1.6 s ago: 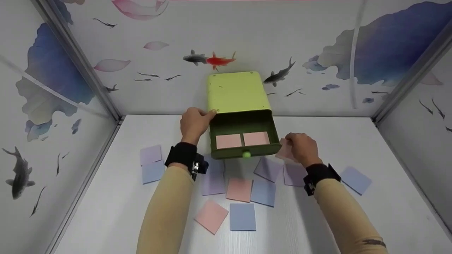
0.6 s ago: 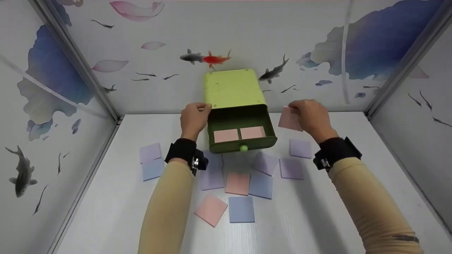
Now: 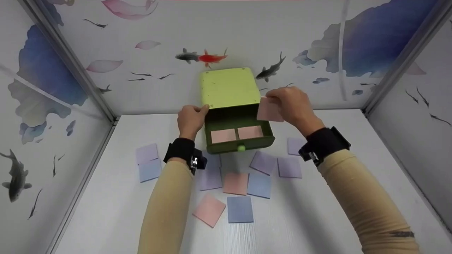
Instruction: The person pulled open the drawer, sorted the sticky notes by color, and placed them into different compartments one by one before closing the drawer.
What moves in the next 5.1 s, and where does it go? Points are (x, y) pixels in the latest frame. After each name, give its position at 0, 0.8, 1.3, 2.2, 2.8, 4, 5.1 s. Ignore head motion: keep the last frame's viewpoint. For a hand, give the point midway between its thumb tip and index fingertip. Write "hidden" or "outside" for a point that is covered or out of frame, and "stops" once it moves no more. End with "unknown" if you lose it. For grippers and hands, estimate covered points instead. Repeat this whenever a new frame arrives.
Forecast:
pink sticky note pad: (270, 110) (251, 127) (249, 131) stops
right hand: (271, 100) (248, 120) (248, 124) (251, 129) (247, 126) (248, 140) (240, 186)

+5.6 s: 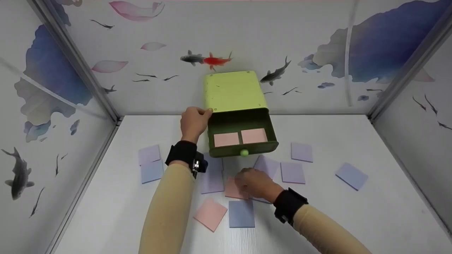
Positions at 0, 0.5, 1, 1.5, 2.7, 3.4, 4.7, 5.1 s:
pink sticky note pad: (237, 188) (236, 188) (235, 187) (235, 187) (235, 187) (236, 186) (237, 187) (239, 177)
right hand: (243, 188) (239, 186) (238, 188) (238, 187) (237, 180) (237, 178) (235, 179) (235, 168)

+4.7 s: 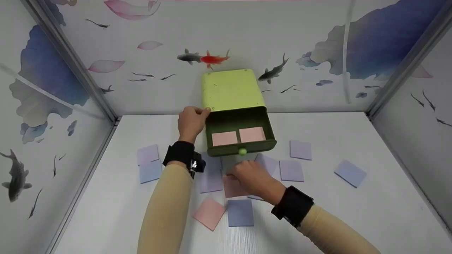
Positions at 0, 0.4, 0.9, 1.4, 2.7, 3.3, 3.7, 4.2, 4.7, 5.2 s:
pink sticky note pad: (235, 186) (238, 176) (236, 163) (230, 140) (224, 138) stops
right hand: (233, 178) (234, 167) (234, 153) (226, 130) (223, 131) (224, 132) (224, 132) (224, 131) (225, 135) (224, 146)

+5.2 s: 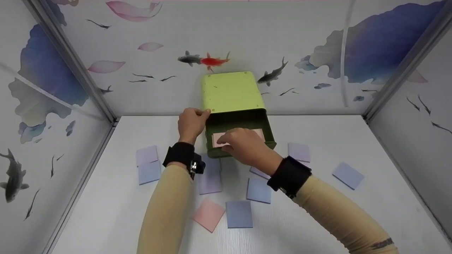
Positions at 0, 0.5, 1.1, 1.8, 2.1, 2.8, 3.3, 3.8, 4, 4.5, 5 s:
pink sticky note pad: (208, 215) (208, 215) (208, 215) (208, 216) (207, 217) (207, 217) (208, 218) (210, 220) (212, 219) (216, 217) (221, 210)
right hand: (224, 148) (222, 163) (218, 205) (209, 211) (208, 210) (209, 210) (207, 210) (210, 210) (209, 211) (213, 210) (218, 203)

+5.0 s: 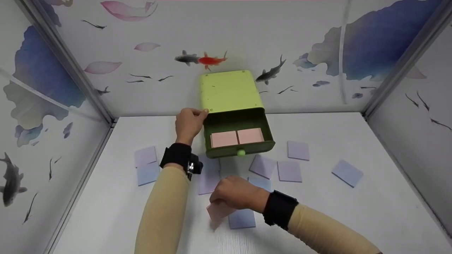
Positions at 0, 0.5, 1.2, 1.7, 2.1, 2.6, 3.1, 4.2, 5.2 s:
pink sticky note pad: (220, 210) (227, 194) (237, 158) (244, 125) (248, 126) (249, 131) (247, 134) (247, 135) (251, 132)
right hand: (217, 203) (222, 187) (232, 150) (244, 118) (249, 119) (251, 125) (250, 131) (253, 131) (250, 137)

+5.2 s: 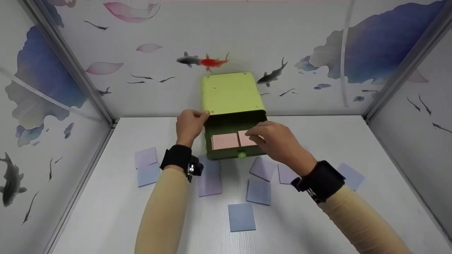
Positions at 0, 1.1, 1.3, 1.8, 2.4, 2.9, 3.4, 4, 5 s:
green drawer with round knob: (240, 142) (240, 142) (240, 142) (240, 142) (240, 139) (239, 133) (237, 126) (236, 119) (235, 119)
right hand: (252, 139) (244, 179) (245, 173) (244, 164) (243, 159) (241, 152) (240, 144) (237, 131) (238, 128)

